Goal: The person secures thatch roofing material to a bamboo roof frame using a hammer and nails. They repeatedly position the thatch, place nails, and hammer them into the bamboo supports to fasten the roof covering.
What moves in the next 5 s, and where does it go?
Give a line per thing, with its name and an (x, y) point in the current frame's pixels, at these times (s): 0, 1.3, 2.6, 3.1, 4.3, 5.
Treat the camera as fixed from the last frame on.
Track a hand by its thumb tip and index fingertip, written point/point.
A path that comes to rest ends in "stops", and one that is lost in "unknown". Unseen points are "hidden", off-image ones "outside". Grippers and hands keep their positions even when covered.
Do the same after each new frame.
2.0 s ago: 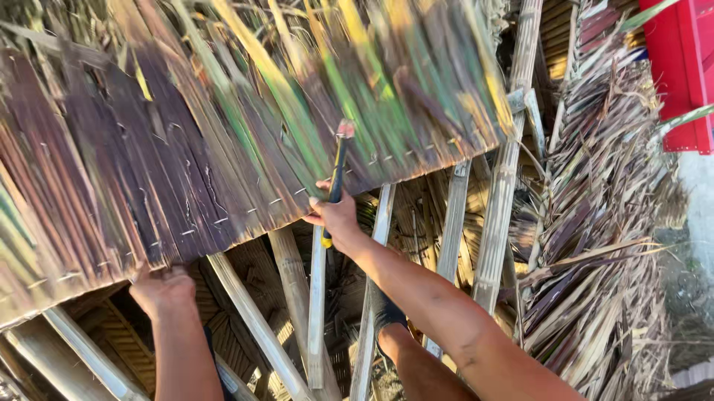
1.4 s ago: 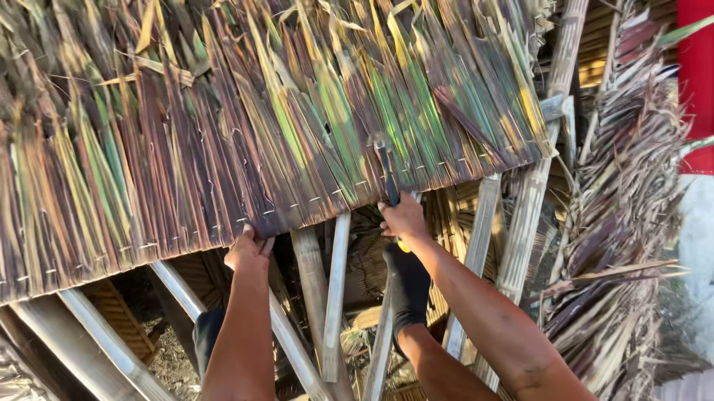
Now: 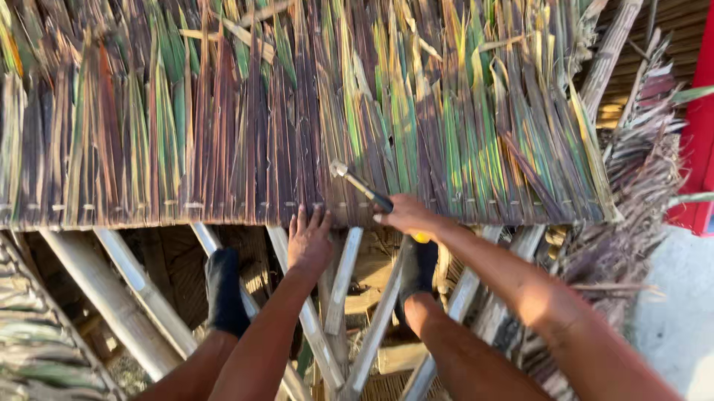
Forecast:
claw hammer with yellow and black handle: (374, 197) outside (466, 203) (477, 203) (413, 184) (529, 199)
green and purple palm thatch panel: (212, 145) hidden (286, 131) (283, 132) (275, 127) (269, 123)
left hand: (327, 238)/(326, 209) outside (333, 215)/(327, 217) (326, 211)/(321, 216) (283, 190)/(286, 191) (389, 172)/(386, 171)
right hand: (379, 220)/(382, 213) outside (445, 212)/(459, 214) (450, 201)/(462, 202) (397, 201)/(404, 196) (521, 226)/(529, 224)

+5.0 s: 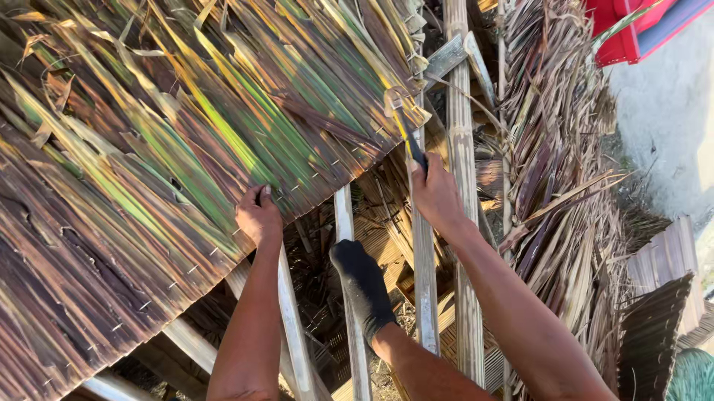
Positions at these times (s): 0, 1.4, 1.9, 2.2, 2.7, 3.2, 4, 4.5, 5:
claw hammer with yellow and black handle: (408, 137) (424, 128) (426, 134) (422, 135) (434, 140) (442, 134) (418, 135) (407, 129) hidden
green and purple palm thatch panel: (67, 239) (124, 233) (120, 251) stops
left hand: (266, 188)/(263, 188) (391, 124)/(393, 121) (391, 125)/(393, 121) (382, 147)/(380, 143) (353, 144)/(356, 143) (354, 142)/(356, 142) (360, 144)/(363, 145) (324, 177)/(328, 173) unknown
right hand: (415, 171)/(424, 161) (430, 164)/(440, 168) (433, 163)/(440, 172) (429, 163)/(441, 170) (436, 165)/(442, 179) (432, 168)/(435, 171) (431, 162)/(441, 164) (416, 165)/(424, 174) unknown

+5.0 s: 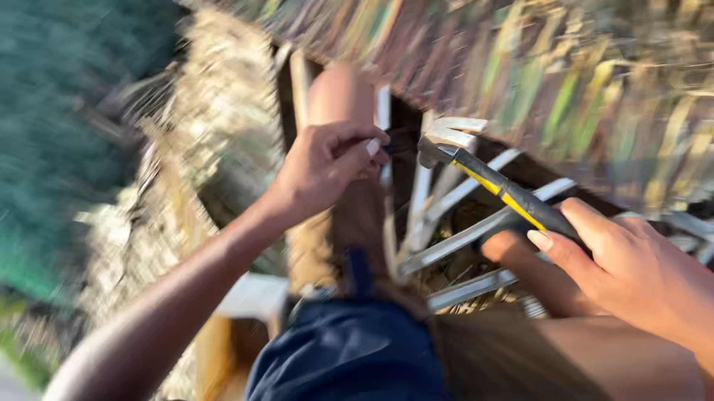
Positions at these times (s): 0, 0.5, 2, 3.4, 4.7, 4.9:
claw hammer with yellow and black handle: (502, 189) (274, 328) (528, 225) (529, 226) (524, 223) (546, 202)
left hand: (360, 154)/(370, 147) (296, 316)/(299, 305) (516, 206)/(518, 204) (496, 205)/(490, 203) (496, 206)/(492, 209) (479, 186)/(477, 187)
right hand: (533, 241)/(551, 231) (300, 355)/(333, 327) (519, 240)/(515, 247) (522, 238)/(514, 250) (523, 232)/(515, 239) (534, 214)/(524, 225)

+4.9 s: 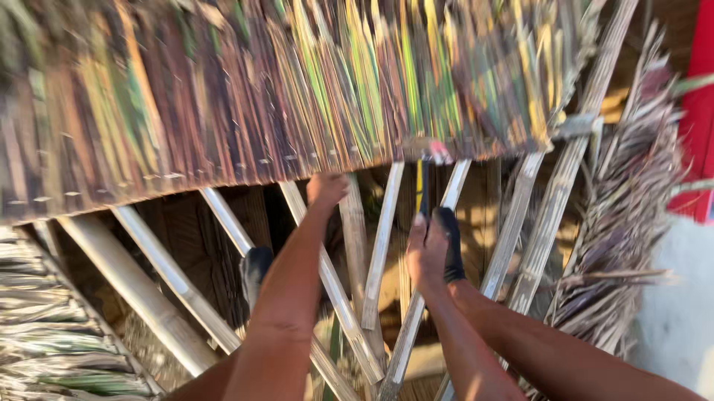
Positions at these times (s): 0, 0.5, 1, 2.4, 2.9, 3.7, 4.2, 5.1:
claw hammer with yellow and black handle: (423, 187) outside outside (298, 247) (316, 205) (296, 205) (310, 209) (343, 201)
right hand: (418, 215)/(413, 229) outside outside (320, 291)/(332, 309) (316, 230)/(326, 242) (309, 233)/(316, 243) (315, 234)/(320, 247) (294, 225)/(297, 231)

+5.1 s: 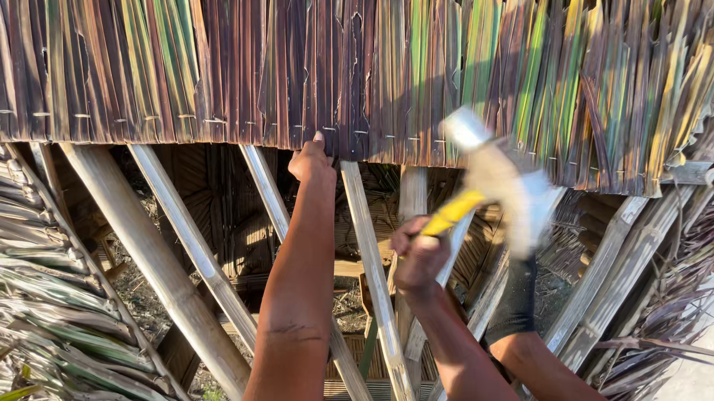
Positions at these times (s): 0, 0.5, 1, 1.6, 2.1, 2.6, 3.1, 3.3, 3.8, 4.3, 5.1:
claw hammer with yellow and black handle: (463, 204) (384, 179) (400, 184) outside hidden outside hidden hidden (187, 212) (150, 110) (163, 107)
right hand: (404, 217)/(395, 220) (385, 213)/(387, 223) (397, 220)/(397, 232) outside unknown

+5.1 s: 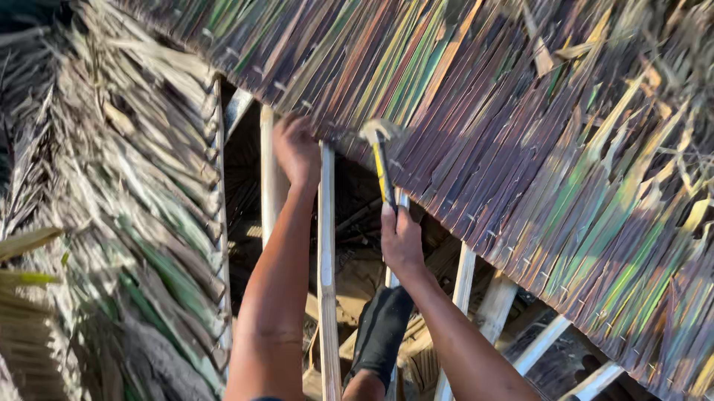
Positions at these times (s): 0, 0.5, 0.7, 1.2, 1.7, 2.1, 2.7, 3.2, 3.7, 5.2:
claw hammer with yellow and black handle: (384, 173) (393, 173) (394, 172) (379, 179) (375, 132) (374, 135) (384, 206) (342, 230) (323, 257) (472, 333)
left hand: (311, 121)/(309, 114) (309, 96)/(299, 99) (312, 101)/(301, 100) (296, 123)/(292, 121) (294, 115)/(289, 117) (309, 160)/(311, 172) (291, 275)/(273, 246) (301, 310)/(284, 269) (298, 308)/(274, 270) (299, 296)/(273, 255)
right hand: (382, 202)/(384, 217) (395, 206)/(392, 224) (394, 204)/(393, 218) (385, 208)/(386, 226) (366, 191)/(362, 196) (367, 189)/(366, 197) (388, 231)/(395, 243) (353, 246)/(376, 251) (339, 288)/(367, 291) (459, 393)/(477, 389)

